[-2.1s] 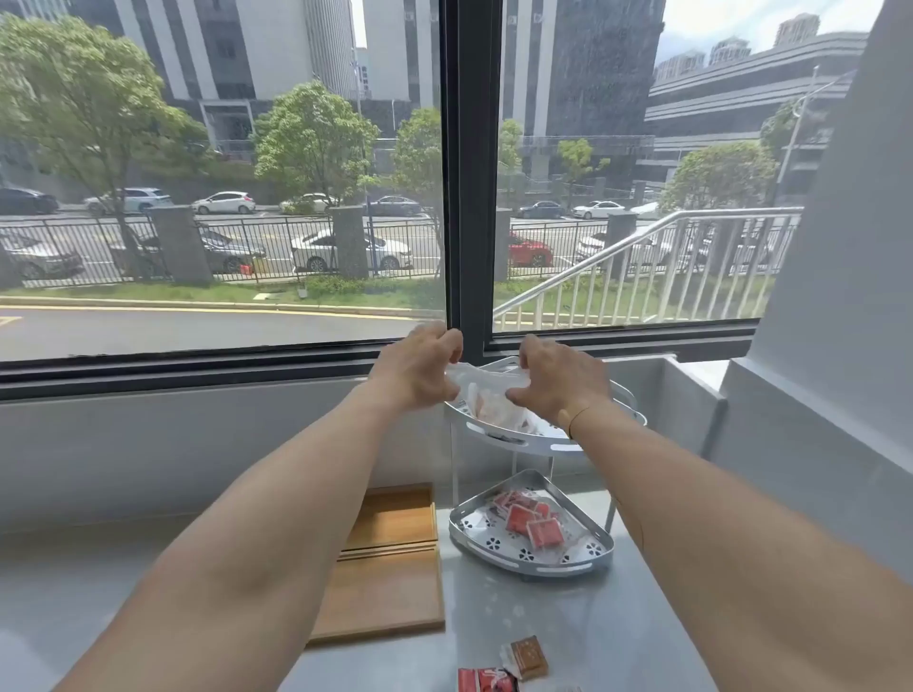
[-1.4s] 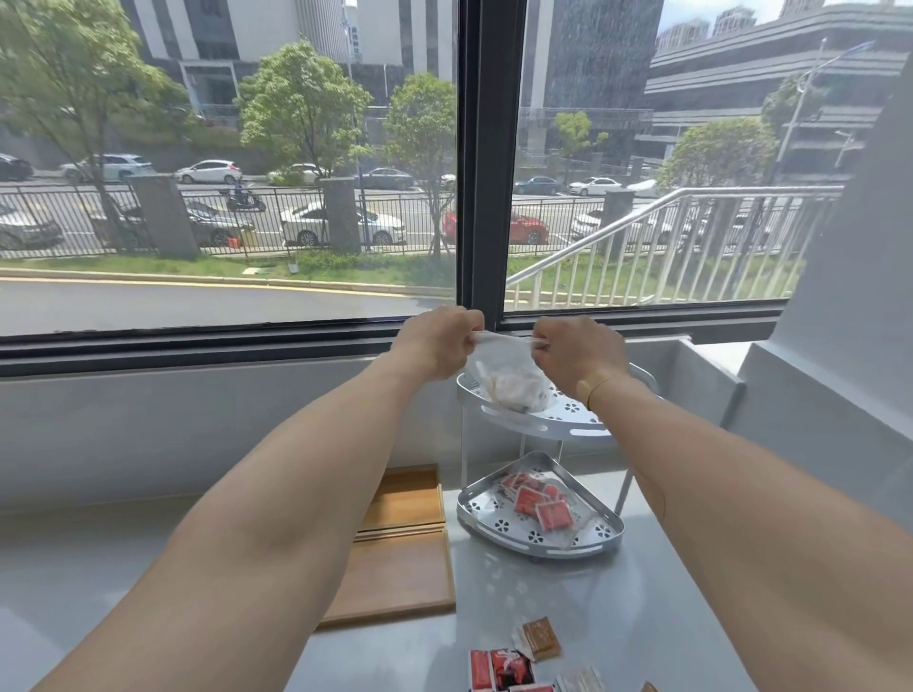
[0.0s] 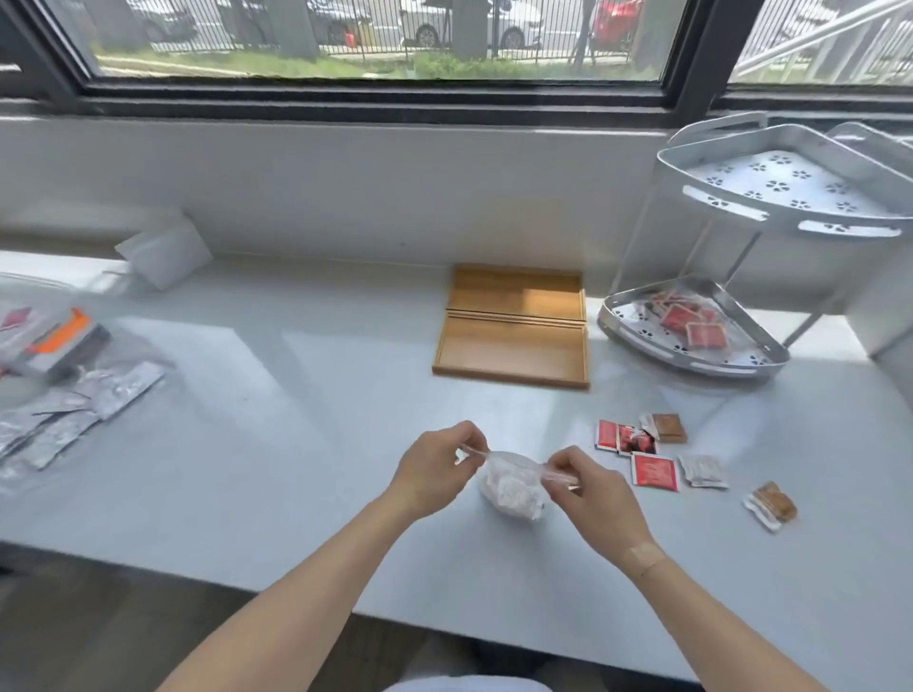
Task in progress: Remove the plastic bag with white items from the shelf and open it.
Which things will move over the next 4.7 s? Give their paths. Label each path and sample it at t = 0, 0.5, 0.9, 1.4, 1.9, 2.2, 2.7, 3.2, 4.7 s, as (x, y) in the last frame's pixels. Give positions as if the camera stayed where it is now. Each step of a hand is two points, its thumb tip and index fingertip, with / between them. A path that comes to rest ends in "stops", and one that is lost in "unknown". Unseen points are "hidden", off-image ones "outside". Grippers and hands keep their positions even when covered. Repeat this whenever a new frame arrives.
clear zip bag for white and brown packets: (515, 485) (508, 480) (507, 468) (505, 471) (511, 468) (508, 466) (507, 474) (509, 471) (500, 443)
bunch of white and brown packets: (515, 494) (509, 496) (507, 493) (503, 490) (509, 485) (505, 479) (505, 481) (506, 479) (496, 449)
left hand: (476, 458)/(483, 456) (495, 450)/(507, 439) (510, 428)/(498, 455) (502, 444)/(502, 455) (512, 439)/(505, 450) (509, 435)/(508, 446) (507, 440)/(504, 447) (512, 436)/(506, 449) (467, 405)/(465, 401)
right hand: (543, 485)/(549, 479) (523, 477)/(526, 479) (515, 465)/(522, 464) (493, 462)/(513, 454) (517, 454)/(515, 462) (506, 436)/(512, 455) (514, 451)/(520, 464) (508, 429)/(516, 447) (548, 425)/(561, 427)

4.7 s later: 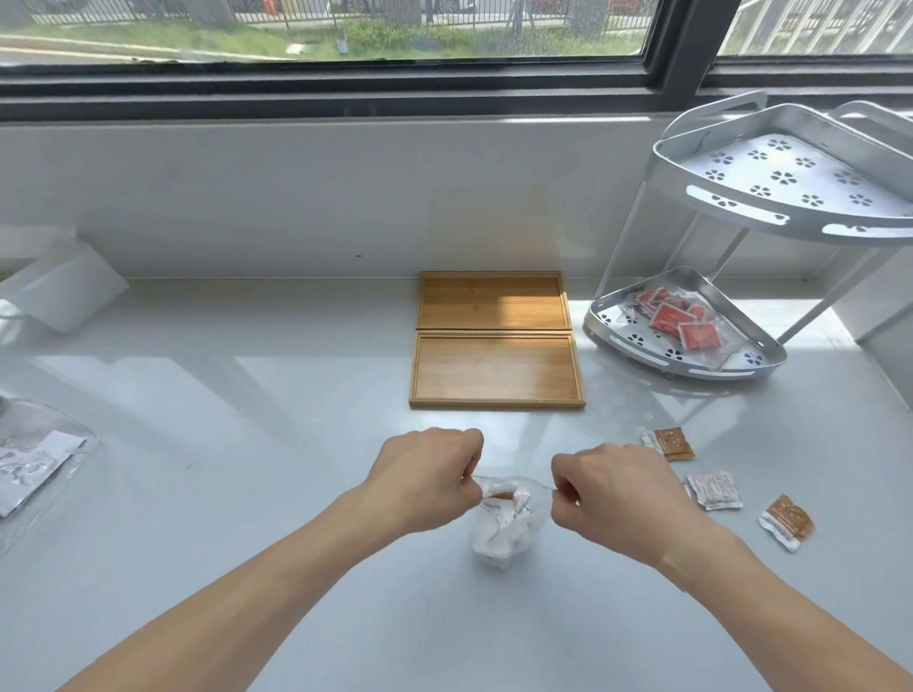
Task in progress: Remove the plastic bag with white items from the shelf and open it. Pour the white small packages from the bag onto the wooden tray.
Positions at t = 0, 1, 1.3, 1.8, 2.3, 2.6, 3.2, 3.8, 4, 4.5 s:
clear zip bag for white and brown packets: (508, 519) (497, 451) (470, 427) (471, 372) (453, 300) (453, 274) (478, 265) (467, 235) (463, 231) (447, 219)
bunch of white and brown packets: (504, 528) (469, 510) (481, 474) (479, 425) (434, 360) (437, 323) (484, 307) (479, 299) stops
left hand: (463, 474)/(460, 471) (476, 442)/(473, 433) (425, 405)/(423, 416) (452, 430)/(474, 427) (414, 366)/(427, 357) (413, 308)/(413, 309) (430, 253)/(431, 258) (425, 202)/(428, 209) (415, 195)/(420, 201) (389, 188)/(396, 196)
right hand: (561, 490)/(576, 489) (468, 483)/(491, 467) (459, 412)/(464, 414) (475, 337)/(481, 341) (500, 274)/(497, 277) (504, 261)/(501, 263) (521, 296)/(525, 296) (504, 279)/(503, 280) (505, 275)/(503, 277) (494, 266)/(493, 269)

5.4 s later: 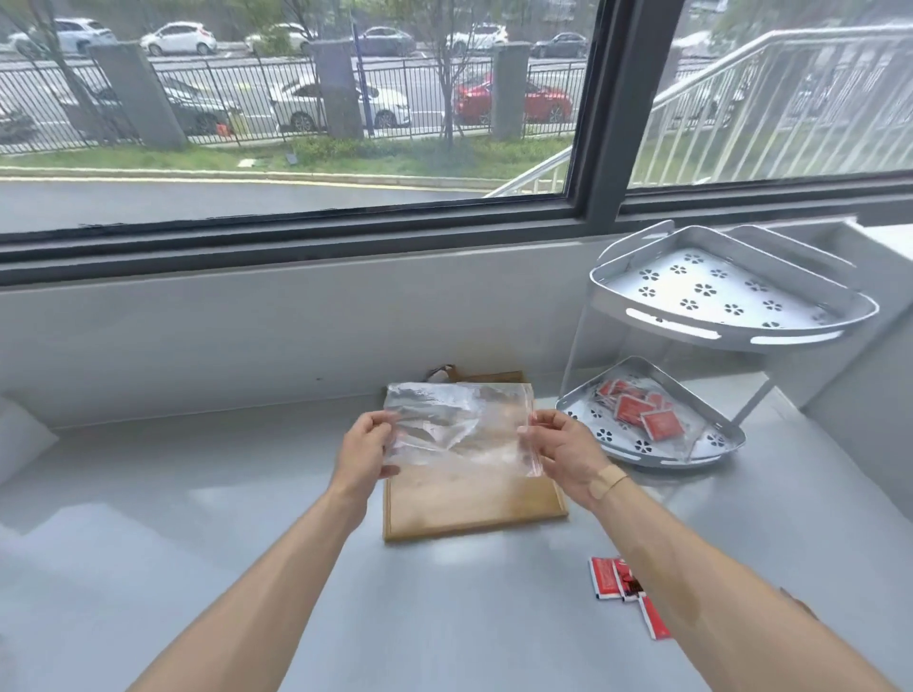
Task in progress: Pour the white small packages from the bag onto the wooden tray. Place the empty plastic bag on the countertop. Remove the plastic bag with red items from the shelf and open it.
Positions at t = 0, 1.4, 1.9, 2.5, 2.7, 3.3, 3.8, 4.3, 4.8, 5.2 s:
clear zip bag for white and brown packets: (461, 429) outside outside (911, 677) stops
clear zip bag for red packets: (646, 415) (646, 415) (646, 415) (646, 415) (646, 415) (646, 415) (646, 415) (646, 406) (645, 418) (648, 435)
bunch of red packets: (641, 411) (641, 411) (641, 411) (641, 411) (641, 411) (641, 411) (641, 411) (639, 406) (648, 425) (639, 433)
left hand: (386, 428)/(400, 419) (906, 633)/outside outside outside/(890, 577) (858, 614)/(833, 570) (679, 563)/(649, 536) (675, 494)/(643, 466) (686, 455)/(674, 436) (660, 434)/(659, 438) (626, 441)/(633, 447)
right hand: (516, 436)/(529, 422) outside outside outside outside (767, 575)/(752, 560) (740, 477)/(738, 480) (701, 450)/(685, 434) (701, 443)/(687, 439) (706, 439)/(696, 446)

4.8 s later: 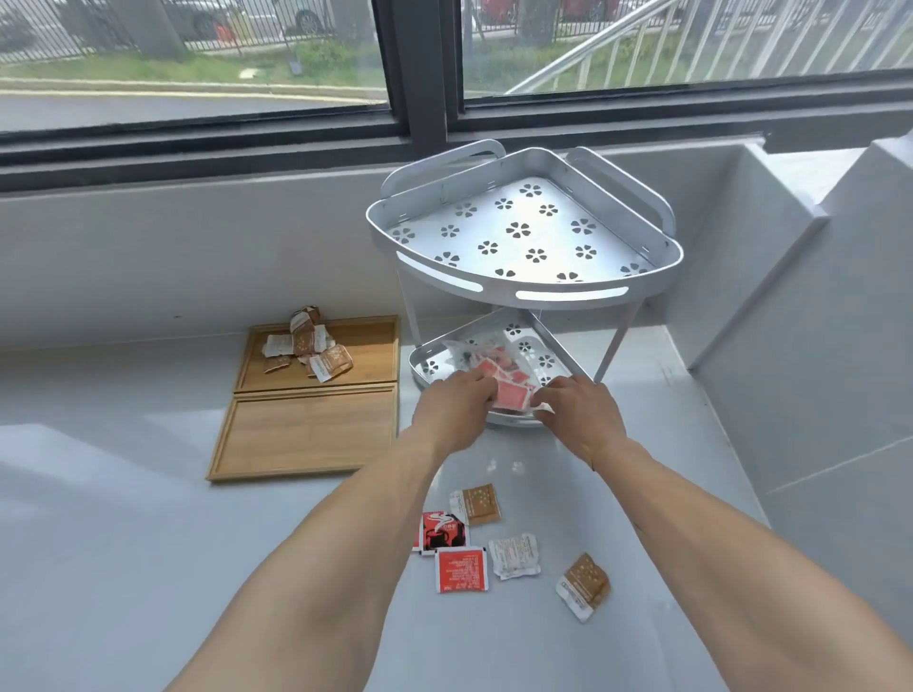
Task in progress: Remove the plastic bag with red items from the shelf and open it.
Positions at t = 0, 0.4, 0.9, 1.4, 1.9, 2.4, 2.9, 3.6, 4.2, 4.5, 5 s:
clear zip bag for red packets: (495, 375) (469, 397) (350, 477) (235, 586) (193, 611) (185, 626) (183, 620) (188, 618) (186, 621) stops
bunch of red packets: (501, 382) (466, 393) (365, 492) (260, 606) (234, 598) (235, 604) (231, 594) (236, 588) stops
left hand: (484, 394)/(488, 398) (418, 402)/(427, 409) (268, 432)/(280, 436) (187, 530)/(192, 521) (154, 639)/(165, 658) (147, 673)/(136, 690) (152, 652)/(133, 685) (165, 630)/(131, 667) (157, 634)/(149, 646) stops
right hand: (537, 405)/(530, 400) (511, 404)/(506, 410) (372, 443)/(375, 441) (242, 593)/(236, 590) (169, 678)/(164, 658) outside/(156, 665) (153, 680)/(165, 678) (112, 676)/(159, 649) (170, 648)/(162, 651) (175, 641)/(164, 647) (151, 651)/(150, 661)

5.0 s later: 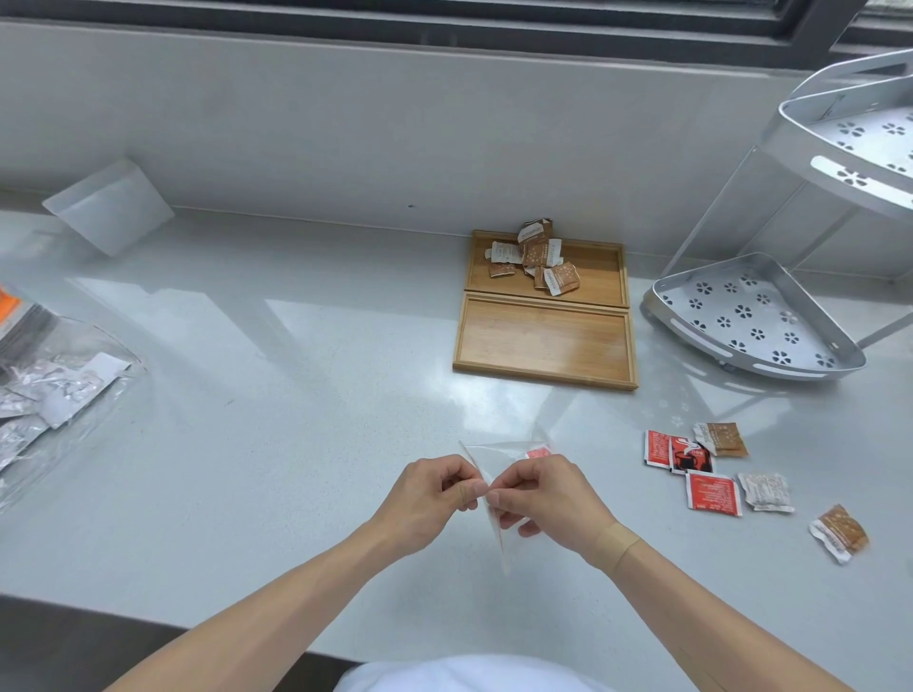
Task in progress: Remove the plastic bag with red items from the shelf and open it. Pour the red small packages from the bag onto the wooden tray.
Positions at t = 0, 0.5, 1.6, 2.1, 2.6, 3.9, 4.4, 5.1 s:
clear zip bag for red packets: (508, 478) (508, 478) (519, 477) (530, 466) (535, 438) (525, 323) (527, 293) (526, 279)
bunch of red packets: (539, 454) (539, 455) (535, 476) (529, 465) (532, 462) (490, 329) (513, 306) (526, 311)
left hand: (485, 482)/(483, 494) (498, 488)/(481, 501) (451, 486)/(439, 497) (483, 451)/(469, 465) (509, 390)/(506, 417) (463, 307)/(471, 303) (501, 250)/(510, 251) (502, 218)/(513, 224)
right hand: (491, 495)/(492, 503) (491, 492)/(491, 503) (570, 470)/(573, 471) (583, 439)/(583, 433) (535, 410)/(529, 404) (587, 316)/(588, 330) (566, 327)/(568, 334) (561, 314)/(565, 318)

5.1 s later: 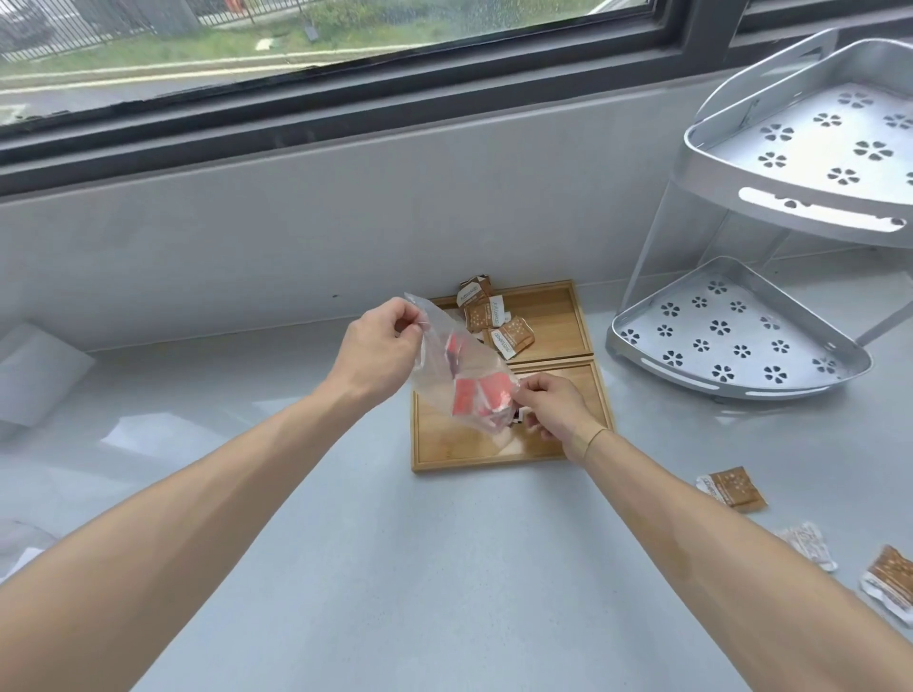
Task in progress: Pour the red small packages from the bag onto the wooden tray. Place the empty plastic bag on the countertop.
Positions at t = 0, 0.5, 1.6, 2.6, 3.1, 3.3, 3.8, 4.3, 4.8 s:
clear zip bag for red packets: (461, 370) (454, 364) (446, 373) outside outside outside outside outside outside
bunch of red packets: (479, 388) (483, 382) (491, 406) stops
left hand: (410, 319)/(423, 324) (394, 315)/(409, 319) (366, 342)/(382, 340) (736, 490)/(759, 488) outside outside outside (769, 539)/(764, 524) (747, 507)/(713, 462)
right hand: (516, 388)/(520, 395) (515, 383)/(516, 386) (515, 385)/(517, 388) outside outside outside outside outside (900, 567)/(878, 522)

